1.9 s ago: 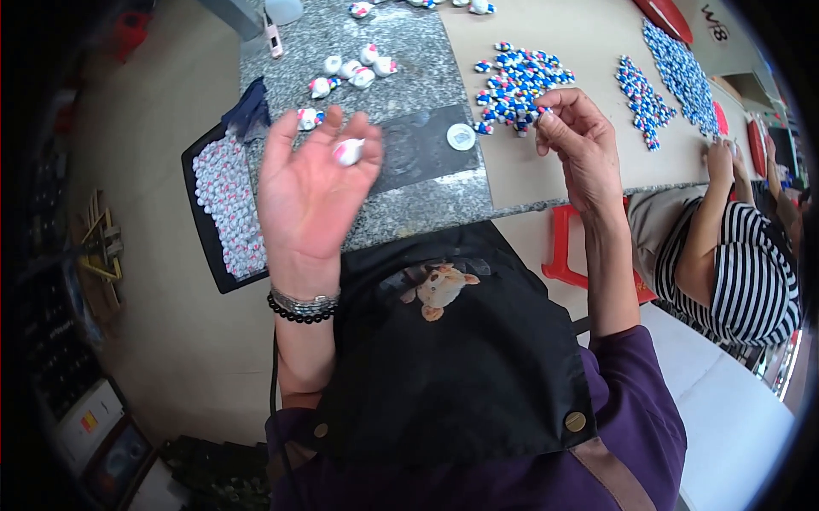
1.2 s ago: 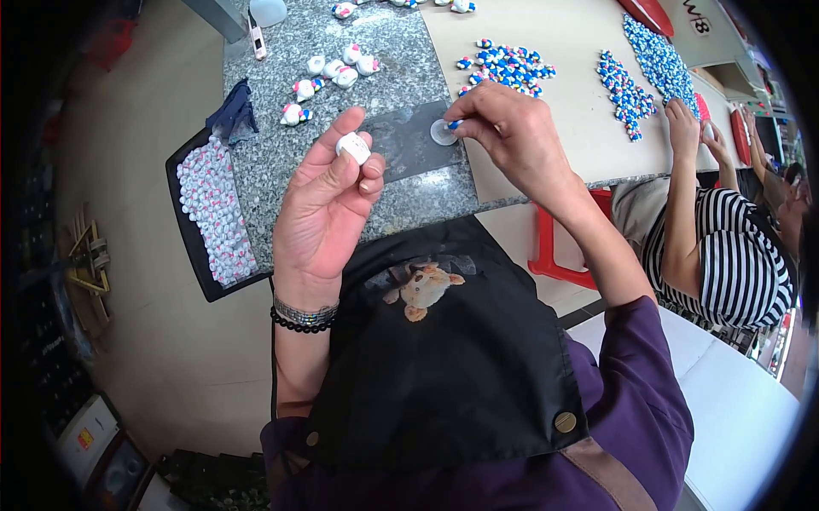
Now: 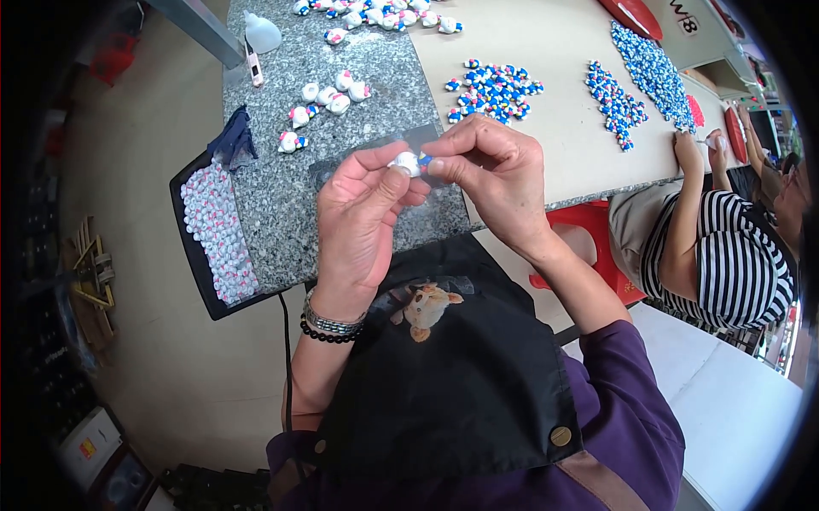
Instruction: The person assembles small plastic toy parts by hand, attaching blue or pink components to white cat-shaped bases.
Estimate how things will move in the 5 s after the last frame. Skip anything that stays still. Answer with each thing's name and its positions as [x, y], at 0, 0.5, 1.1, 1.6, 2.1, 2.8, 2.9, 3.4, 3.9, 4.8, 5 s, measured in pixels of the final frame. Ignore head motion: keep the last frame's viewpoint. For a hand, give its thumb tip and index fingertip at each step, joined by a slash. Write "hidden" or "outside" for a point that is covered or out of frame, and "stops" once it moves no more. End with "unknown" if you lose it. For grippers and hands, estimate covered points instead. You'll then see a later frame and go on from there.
white cat head: [406, 164] [348, 160] [277, 144] [318, 71] stops
blue toy body: [425, 162] [371, 157] [339, 107] [321, 80] stops
white cat head: [310, 92] [310, 92] hidden hidden hidden [365, 185] [372, 184] [391, 183] [381, 192] [401, 165] [406, 168]
white cat head: [328, 95] [328, 95] hidden hidden hidden [389, 195] [397, 192] [387, 207] [371, 216] [373, 184] [381, 184]
white cat head: [338, 103] [338, 103] hidden hidden hidden [377, 218] [384, 216] [384, 226] [370, 235] hidden hidden
white cat head: [344, 80] [344, 80] hidden hidden hidden [407, 208] [417, 202] [406, 220] [390, 229] [403, 206] [409, 205]
white cat head: [360, 91] [360, 91] hidden hidden hidden [402, 232] [408, 228] [390, 251] [378, 260] [394, 237] [401, 236]
blue toy body: hidden hidden hidden hidden hidden hidden hidden [493, 142] [473, 145] [425, 154] [424, 164]
left hand: [401, 168]/[402, 148] [349, 160]/[347, 142] [276, 141]/[279, 138] [286, 94]/[280, 83] [320, 138]/[368, 125] [333, 157]/[399, 188] [342, 157]/[405, 182] [341, 168]/[404, 171] [351, 182]/[393, 176] [389, 162]/[404, 155] [404, 162]/[413, 160]
right hand: [433, 161]/[432, 149] [372, 172]/[372, 146] [336, 126]/[313, 95] [356, 83]/[346, 66] [364, 58]/[359, 44] [498, 144]/[506, 137] [496, 146]/[499, 134] [498, 149]/[491, 137] [449, 151]/[445, 146] [433, 152]/[426, 145] [430, 164]/[426, 151]

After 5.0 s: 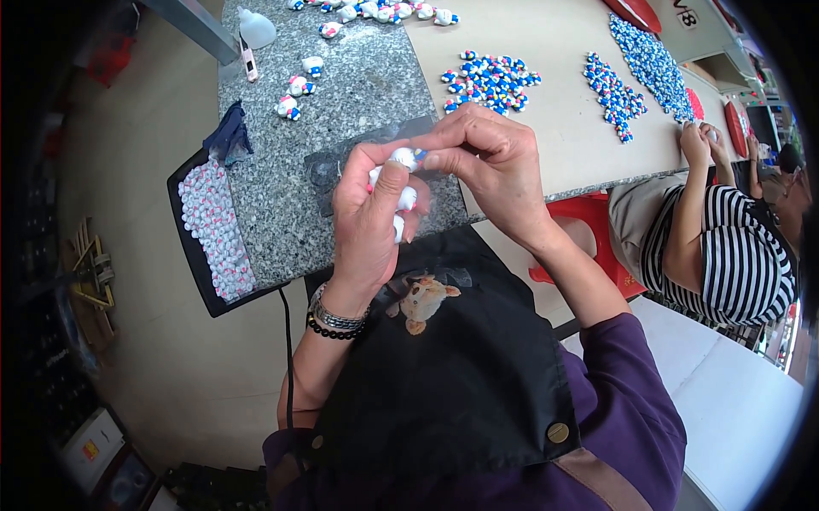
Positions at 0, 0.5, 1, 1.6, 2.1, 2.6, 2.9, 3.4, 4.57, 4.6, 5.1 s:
white cat head: [402, 160] [391, 117] [352, 90] [359, 85] stops
white cat head: [376, 176] [363, 134] [353, 134] [342, 134] [338, 163] [352, 170] [381, 154] [402, 160] [327, 109] stops
white cat head: hidden hidden hidden [338, 184] [330, 208] [346, 213] [374, 201] hidden [346, 134] [350, 141] [356, 162]
white cat head: [406, 198] hidden hidden [365, 177] [354, 209] [371, 212] [391, 194] hidden hidden hidden [347, 209]
white cat head: [398, 229] hidden hidden [345, 216] [343, 238] [356, 244] [380, 229] [394, 230] [318, 180] [322, 188] [346, 241]
blue toy body: [420, 156] [413, 116] [368, 96] [372, 90] stops
blue toy body: hidden hidden [494, 128] [452, 128] [448, 132] [444, 135] [441, 138] [421, 158] hidden hidden [338, 110]
blue toy body: hidden hidden hidden hidden hidden hidden hidden hidden [479, 135] [485, 135] [451, 142]
left hand: [399, 153]/[409, 152] [392, 115]/[392, 121] [359, 87]/[340, 87] [317, 132]/[365, 122] [312, 152]/[352, 146] [323, 155]/[374, 157] [360, 147]/[391, 144] [401, 156]/[412, 153] [327, 120]/[338, 102] [336, 127]/[348, 110] [320, 152]/[374, 147]
right hand: [426, 155]/[421, 142] [418, 126]/[416, 101] [501, 132]/[499, 120] [457, 132]/[457, 116] [445, 152]/[443, 146] [451, 144]/[448, 138] [440, 141]/[442, 134] [428, 157]/[434, 149] [477, 140]/[483, 128] [481, 139]/[486, 126] [456, 142]/[454, 130]

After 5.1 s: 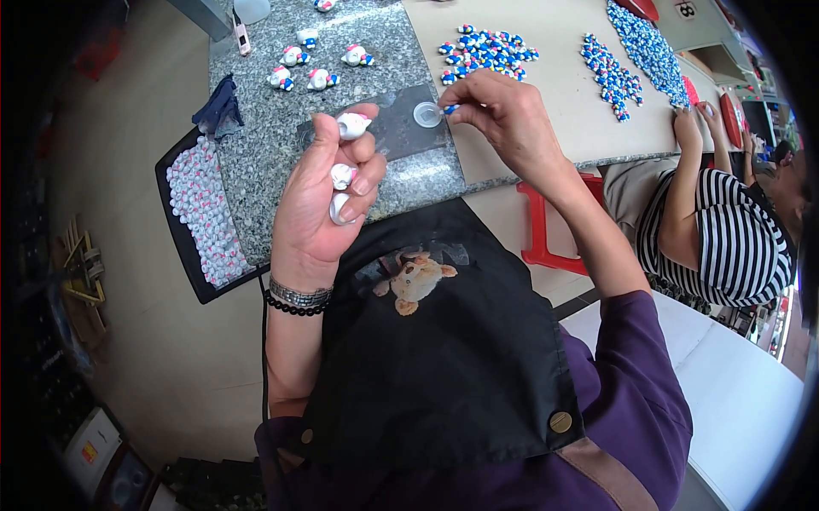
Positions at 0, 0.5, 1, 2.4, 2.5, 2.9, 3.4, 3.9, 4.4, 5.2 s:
white cat head: [352, 125] [350, 133] [390, 123] [289, 95] [301, 95] [300, 92] stops
white cat head: [342, 175] [332, 182] [377, 173] hidden hidden [301, 108] [359, 124] [350, 142] [373, 132] [402, 132]
white cat head: [340, 208] [333, 214] [380, 201] hidden hidden [300, 149] [346, 206] [342, 218] [364, 208] hidden
blue toy body: [449, 110] [442, 103] [435, 96] [300, 103] [309, 101] [310, 98] stops
blue toy body: hidden hidden hidden hidden hidden [495, 89] [453, 99] [443, 105] [434, 111] [417, 130]
left hand: [314, 117]/[371, 111] [317, 119]/[362, 115] [372, 114]/[397, 114] [285, 85]/[279, 89] [302, 88]/[291, 92] [285, 104]/[302, 82] [347, 123]/[381, 100] [336, 138]/[365, 119] [363, 129]/[378, 125] [405, 134]/[402, 125]
right hand: [454, 111]/[452, 99] [449, 116]/[439, 110] [439, 101]/[434, 89] [494, 88]/[500, 78] [494, 88]/[504, 80] [501, 85]/[488, 75] [454, 106]/[448, 93] [448, 107]/[437, 104] [448, 111]/[440, 98] [425, 136]/[426, 125]

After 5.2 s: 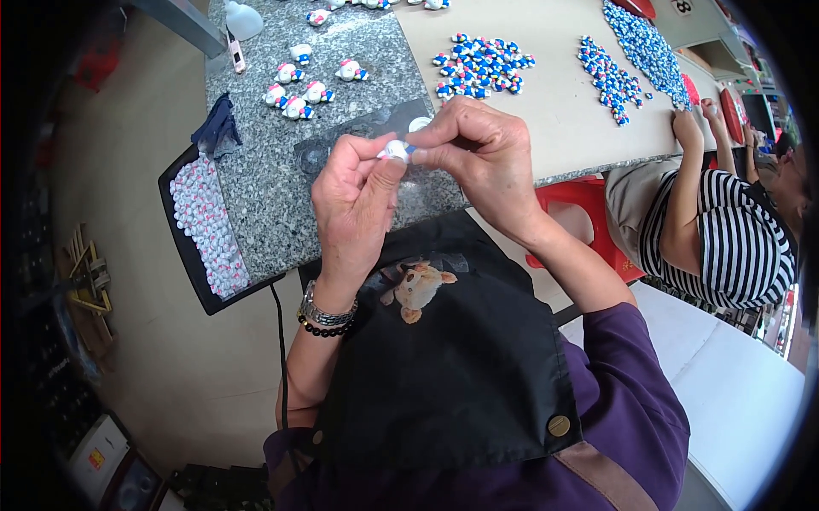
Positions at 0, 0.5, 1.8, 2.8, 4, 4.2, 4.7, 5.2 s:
white cat head: [394, 152] [338, 84] [339, 47] stops
white cat head: hidden hidden [378, 157] [363, 160] [380, 116] [365, 69] [392, 43] [392, 43]
blue toy body: [409, 149] [355, 82] [351, 48] stops
blue toy body: hidden [513, 75] [450, 114] hidden [397, 113] [380, 63] hidden hidden
left hand: [398, 153]/[395, 144] [340, 85]/[334, 83] [367, 158]/[383, 124] [349, 164]/[362, 136] [382, 116]/[378, 96] [349, 83]/[342, 69] [317, 360]/[315, 376] [218, 192]/[209, 206]
right hand: [418, 154]/[419, 143] [518, 83]/[517, 65] [454, 116]/[440, 102] [445, 130]/[435, 127] [398, 112]/[405, 108] [384, 62]/[385, 57] [438, 19]/[429, 6] [509, 14]/[506, 3]

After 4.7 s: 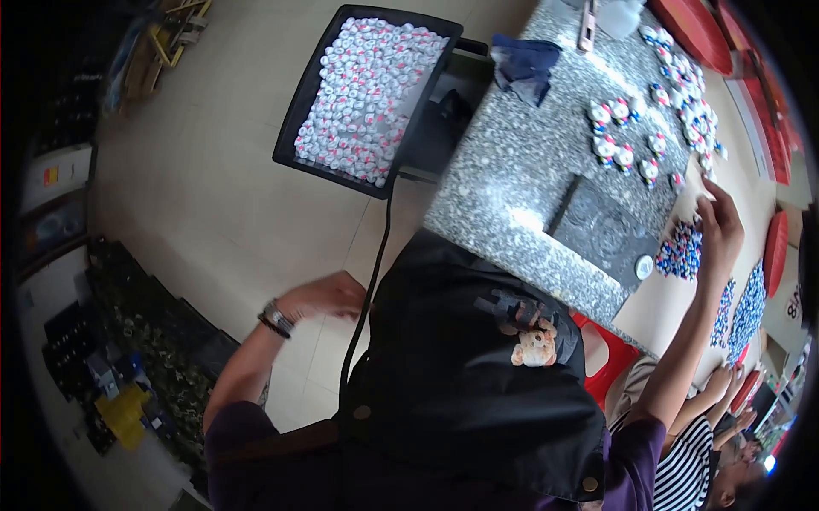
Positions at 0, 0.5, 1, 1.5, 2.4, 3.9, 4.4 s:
handful of white cat heads: hidden hidden hidden hidden [366, 293] [617, 138] [620, 141]
left hand: [370, 306]/[353, 317] [387, 67]/[363, 67] [404, 105]/[395, 94] [393, 98]/[381, 97] [375, 284]/[378, 293] [651, 126]/[638, 126] [621, 165]/[627, 140]
right hand: [703, 196]/[706, 179] [734, 257]/[738, 245] [721, 258]/[722, 249] [724, 297]/[724, 291] [583, 173]/[574, 131] [716, 221]/[719, 205] [697, 253]/[711, 237]

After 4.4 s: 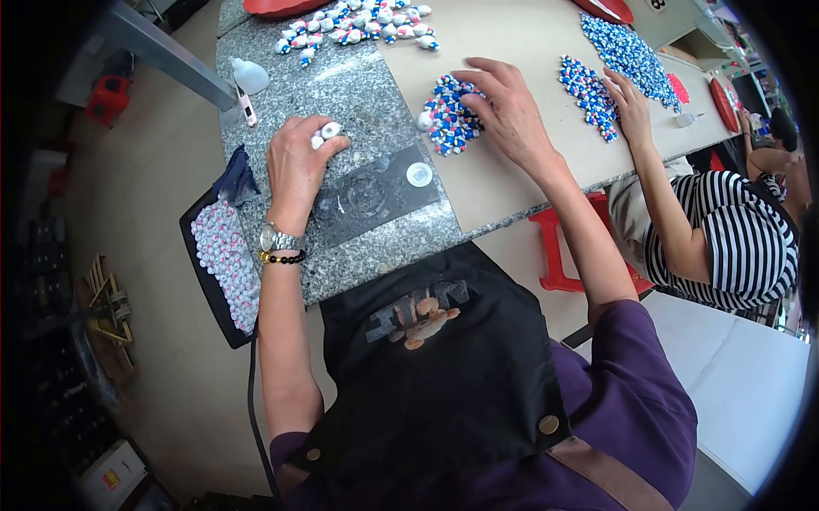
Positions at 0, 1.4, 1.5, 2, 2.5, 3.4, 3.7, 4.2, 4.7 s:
handful of white cat heads: [325, 134] [402, 267] [404, 261] [399, 268] [393, 278] [387, 227] [376, 228] [329, 238] [289, 248]
white cat head: hidden [417, 222] [415, 213] [405, 215] [390, 218] [406, 204] [398, 207] [281, 187] [285, 180]
blue toy body: hidden hidden [498, 116] [462, 156] [448, 170] [419, 199] [412, 208] [293, 179] [296, 180]
left hand: [344, 142]/[330, 126] [389, 209]/[422, 203] [389, 206]/[421, 192] [386, 214]/[411, 198] [381, 217]/[395, 202] [415, 210]/[406, 200] [408, 211]/[399, 196] [288, 184]/[278, 182] [286, 215]/[284, 187]
right hand: [468, 97]/[461, 73] [502, 120]/[508, 113] [497, 118]/[507, 112] [472, 154]/[463, 146] [433, 170]/[431, 163] [421, 201]/[424, 192] [418, 207]/[421, 198] [461, 149]/[463, 136] [478, 154]/[470, 141]

